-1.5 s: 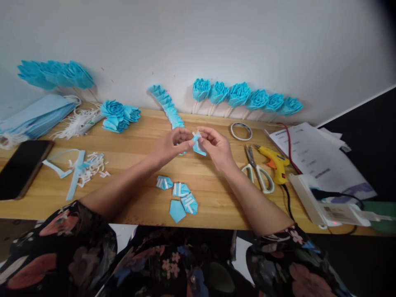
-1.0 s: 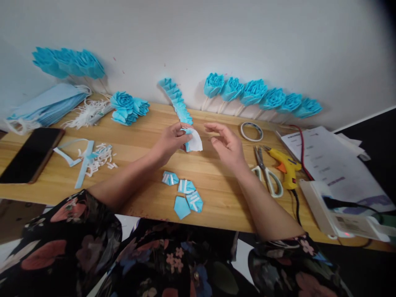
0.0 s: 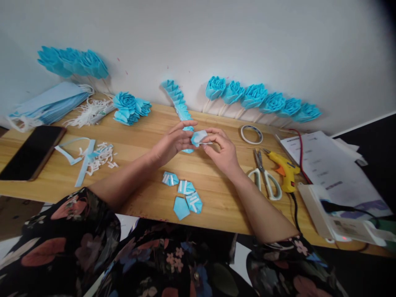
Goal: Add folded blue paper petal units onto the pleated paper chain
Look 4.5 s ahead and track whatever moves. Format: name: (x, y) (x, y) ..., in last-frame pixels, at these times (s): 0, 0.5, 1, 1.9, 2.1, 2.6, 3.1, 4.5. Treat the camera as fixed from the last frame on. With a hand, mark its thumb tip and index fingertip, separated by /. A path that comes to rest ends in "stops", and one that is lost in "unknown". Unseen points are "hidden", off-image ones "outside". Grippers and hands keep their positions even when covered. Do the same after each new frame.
left hand: (193, 132)/(197, 124) (199, 141)/(196, 131) (198, 141)/(196, 131) (198, 144)/(197, 128) (199, 145)/(198, 127) (198, 144)/(199, 128) (198, 143)/(198, 125) (201, 142)/(193, 147)
right hand: (203, 145)/(202, 144) (201, 146)/(202, 143) (199, 149)/(196, 145) (200, 144)/(204, 133) (201, 144)/(206, 127) (203, 143)/(203, 143) (203, 143)/(208, 139) (200, 145)/(204, 142)

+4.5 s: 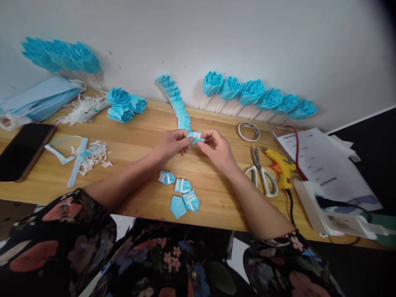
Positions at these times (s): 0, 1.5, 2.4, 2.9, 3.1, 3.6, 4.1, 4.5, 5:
folded blue paper petal with white tape strips: (196, 137) (196, 141) (197, 144) (196, 144) (196, 145) (196, 143) (196, 138) stops
left hand: (198, 139)/(190, 145) (195, 142)/(191, 147) (199, 147)/(193, 150) (200, 149)/(193, 151) (198, 149)/(193, 151) (197, 151)/(192, 150) (193, 143)/(191, 144) (195, 142)/(190, 144) (198, 139)/(191, 143)
right hand: (197, 143)/(200, 139) (207, 137)/(200, 134) (201, 139)/(202, 145) (200, 140)/(201, 146) (201, 139)/(201, 147) (197, 145)/(202, 148) (203, 137)/(203, 145) (196, 145)/(201, 150) (198, 143)/(203, 148)

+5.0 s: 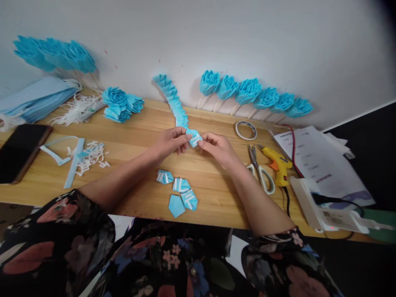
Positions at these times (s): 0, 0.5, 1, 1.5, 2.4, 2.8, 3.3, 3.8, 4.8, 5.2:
left hand: (196, 139)/(189, 142) (194, 146)/(191, 147) (190, 144)/(186, 148) (194, 143)/(189, 144) (190, 144)/(185, 147) (189, 144)/(184, 148) (189, 139)/(183, 145) (192, 137)/(187, 141) (188, 143)/(189, 143) (191, 146)/(188, 148)
right hand: (196, 142)/(200, 147) (193, 144)/(200, 149) (197, 143)/(200, 148) (196, 141)/(198, 144) (193, 143)/(199, 145) (193, 143)/(198, 147) (197, 140)/(195, 141) (196, 141)/(196, 145) (195, 144)/(198, 147) (194, 146)/(196, 148)

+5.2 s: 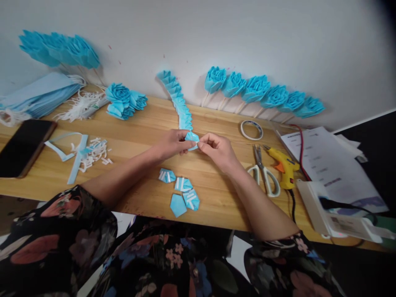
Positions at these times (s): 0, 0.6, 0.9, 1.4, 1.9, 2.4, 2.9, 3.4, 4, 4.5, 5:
folded blue paper petal with white tape strips: (192, 140) (197, 137) (193, 136) (194, 136) (196, 133) (198, 130) (199, 132) (199, 134) (201, 129) (198, 130) (195, 134)
left hand: (195, 145)/(191, 147) (193, 140)/(189, 146) (197, 146)/(193, 147) (194, 143)/(187, 146) (191, 141)/(186, 145) (194, 135)/(190, 138) (195, 141)/(193, 140) (193, 140)/(192, 142) (172, 128)/(172, 133) (86, 146)/(85, 137) (188, 128)/(188, 136)
right hand: (197, 145)/(200, 147) (202, 141)/(204, 145) (200, 140)/(200, 145) (199, 142)/(202, 145) (200, 141)/(200, 144) (201, 138)/(201, 143) (199, 141)/(200, 146) (199, 142)/(199, 146) (204, 136)/(203, 141) (201, 137)/(201, 142) (198, 140)/(199, 146)

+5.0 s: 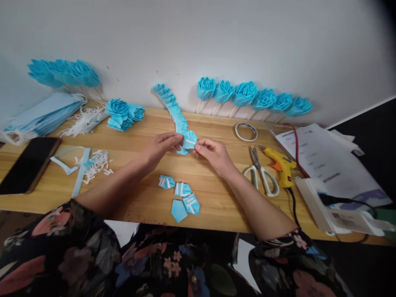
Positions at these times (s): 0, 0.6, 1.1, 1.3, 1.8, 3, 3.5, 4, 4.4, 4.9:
folded blue paper petal with white tape strips: (190, 140) (187, 144) (189, 142) (188, 143) (189, 145) (189, 140) (186, 143) (191, 153) (192, 149) (196, 146)
left hand: (183, 135)/(184, 143) (187, 144)/(181, 149) (184, 148)/(186, 149) (185, 148)/(186, 148) (184, 148)/(186, 150) (78, 164)/(77, 146) (183, 146)/(186, 153) (189, 151)/(185, 159) (189, 151)/(183, 157) (168, 147)/(167, 149)
right hand: (193, 146)/(195, 152) (191, 149)/(192, 153) (192, 148)/(192, 152) (191, 150)/(191, 153) (190, 151)/(189, 155) (193, 144)/(194, 148) (190, 148)/(190, 151) (194, 147)/(192, 146) (196, 144)/(196, 146) (200, 144)/(201, 145)

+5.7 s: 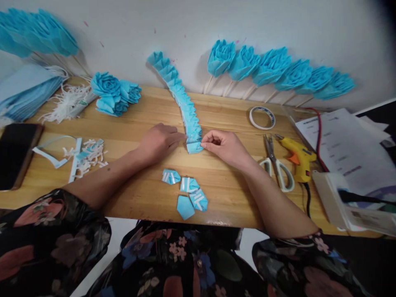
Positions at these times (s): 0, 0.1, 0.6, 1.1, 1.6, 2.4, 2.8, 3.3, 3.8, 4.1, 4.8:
left hand: (178, 139)/(185, 138) (178, 139)/(186, 139) (179, 138)/(185, 137) (178, 141)/(186, 141) (178, 142)/(186, 141) (177, 142)/(186, 142) (178, 142)/(186, 143) (178, 142)/(185, 143) (179, 144)/(188, 147) stops
right hand: (201, 145)/(203, 146) (201, 144)/(202, 146) (202, 144)/(203, 146) (203, 144)/(202, 145) (209, 139)/(194, 141) (212, 134)/(197, 139) (207, 140)/(197, 147) (210, 138)/(199, 147) (209, 140)/(198, 148) (209, 139)/(197, 147) (205, 142)/(195, 150)

